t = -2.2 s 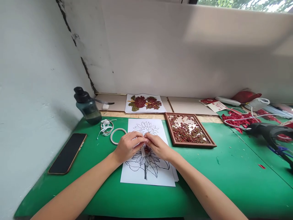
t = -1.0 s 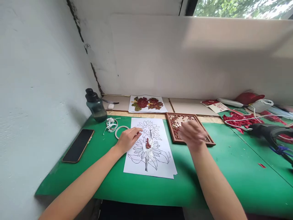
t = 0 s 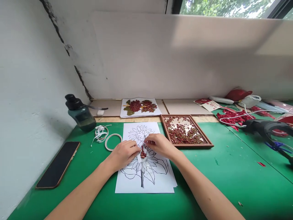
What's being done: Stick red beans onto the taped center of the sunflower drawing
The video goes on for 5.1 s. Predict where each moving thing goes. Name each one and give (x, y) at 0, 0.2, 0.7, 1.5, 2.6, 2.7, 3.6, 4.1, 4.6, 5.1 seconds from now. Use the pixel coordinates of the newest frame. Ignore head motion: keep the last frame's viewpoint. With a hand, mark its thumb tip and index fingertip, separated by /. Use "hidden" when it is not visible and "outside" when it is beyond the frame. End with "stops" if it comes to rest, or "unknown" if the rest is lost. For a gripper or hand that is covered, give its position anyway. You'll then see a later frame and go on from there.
left hand: (138, 151)/(139, 153) (138, 151)/(139, 152) (138, 149)/(138, 152) (137, 146)/(137, 148) (136, 147)/(139, 143) (136, 147)/(139, 143) (136, 147)/(140, 144) (137, 149)/(140, 144) (139, 149)/(142, 145) (140, 153)/(142, 146)
right hand: (147, 144)/(144, 145) (146, 146)/(144, 148) (145, 144)/(145, 146) (141, 145)/(142, 147) (145, 149)/(143, 151) (145, 149)/(143, 151) (148, 151)/(144, 154) (148, 151)/(143, 155) (141, 148)/(140, 152) (138, 150)/(139, 155)

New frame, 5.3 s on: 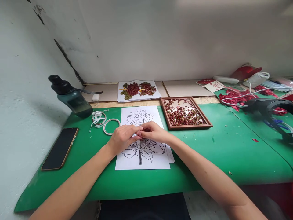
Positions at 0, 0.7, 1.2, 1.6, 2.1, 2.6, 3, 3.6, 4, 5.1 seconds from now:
red bean: hidden hidden hidden hidden hidden hidden (173, 112) (154, 118) (139, 128) (139, 130)
left hand: (140, 136)/(142, 129) (136, 133)/(137, 135) (136, 136)/(141, 136) (140, 138)/(144, 133) (142, 139)/(146, 134) (141, 139)/(145, 135) (140, 139)/(145, 134) (140, 137)/(144, 133) (138, 131)/(140, 127) (137, 132)/(139, 132)
right hand: (137, 133)/(140, 138) (144, 130)/(145, 134) (145, 131)/(144, 134) (147, 127)/(145, 129) (179, 104)/(176, 102) (174, 119)/(169, 115) (175, 112)/(173, 113) (155, 117)/(156, 117) (141, 127)/(140, 129) (141, 130)/(138, 130)

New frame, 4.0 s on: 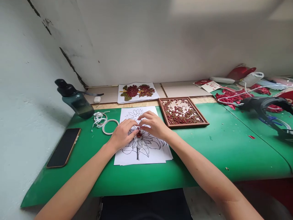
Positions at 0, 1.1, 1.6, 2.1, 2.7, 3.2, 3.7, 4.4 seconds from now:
left hand: (138, 129)/(139, 126) (136, 131)/(138, 131) (138, 134)/(142, 130) (138, 133)/(140, 132) (138, 134)/(142, 131) (139, 137)/(143, 136) (138, 136)/(142, 135) (137, 135)/(141, 134)
right hand: (140, 126)/(139, 128) (140, 129)/(137, 129) (147, 125)/(140, 129) (148, 126)/(140, 130) (149, 123)/(143, 124) (169, 113)/(170, 104) (170, 115)/(169, 115) (174, 107)/(172, 108)

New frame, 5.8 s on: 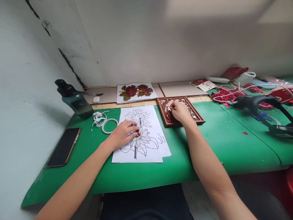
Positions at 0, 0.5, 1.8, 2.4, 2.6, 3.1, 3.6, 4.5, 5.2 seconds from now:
left hand: (138, 133)/(141, 131) (137, 132)/(139, 131) (136, 131)/(138, 130) (136, 131)/(139, 129) (136, 131)/(139, 129) (136, 131)/(138, 130) (136, 131)/(140, 130) (138, 135)/(141, 135) (134, 128)/(136, 125)
right hand: (173, 108)/(170, 110) (141, 124)/(140, 126) (140, 125)/(138, 127) (141, 127)/(138, 130) (141, 127)/(138, 130) (143, 127)/(138, 131) (158, 111)/(151, 111) (172, 107)/(171, 109) (136, 121)/(139, 126)

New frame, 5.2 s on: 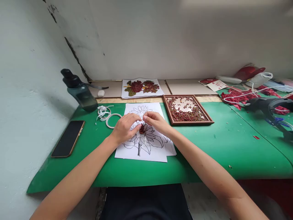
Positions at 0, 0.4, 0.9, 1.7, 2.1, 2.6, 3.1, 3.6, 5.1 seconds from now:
right hand: (142, 117)/(145, 123) (141, 123)/(141, 121) (140, 124)/(142, 122) (140, 124)/(142, 121) (148, 122)/(147, 121) (147, 123)/(144, 123) (149, 121)/(146, 121) (148, 121)/(145, 121) (146, 123)/(141, 123)

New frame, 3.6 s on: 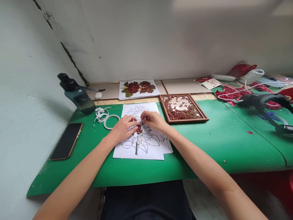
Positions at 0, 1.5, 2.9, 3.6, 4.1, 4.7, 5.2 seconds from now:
left hand: (138, 127)/(141, 125) (137, 126)/(139, 121) (139, 130)/(142, 125) stops
right hand: (145, 120)/(142, 121) (143, 123)/(138, 123) (172, 109)/(169, 105) (173, 111)/(170, 111) (180, 105)/(174, 102) (176, 104)/(175, 99) (171, 109)/(171, 110)

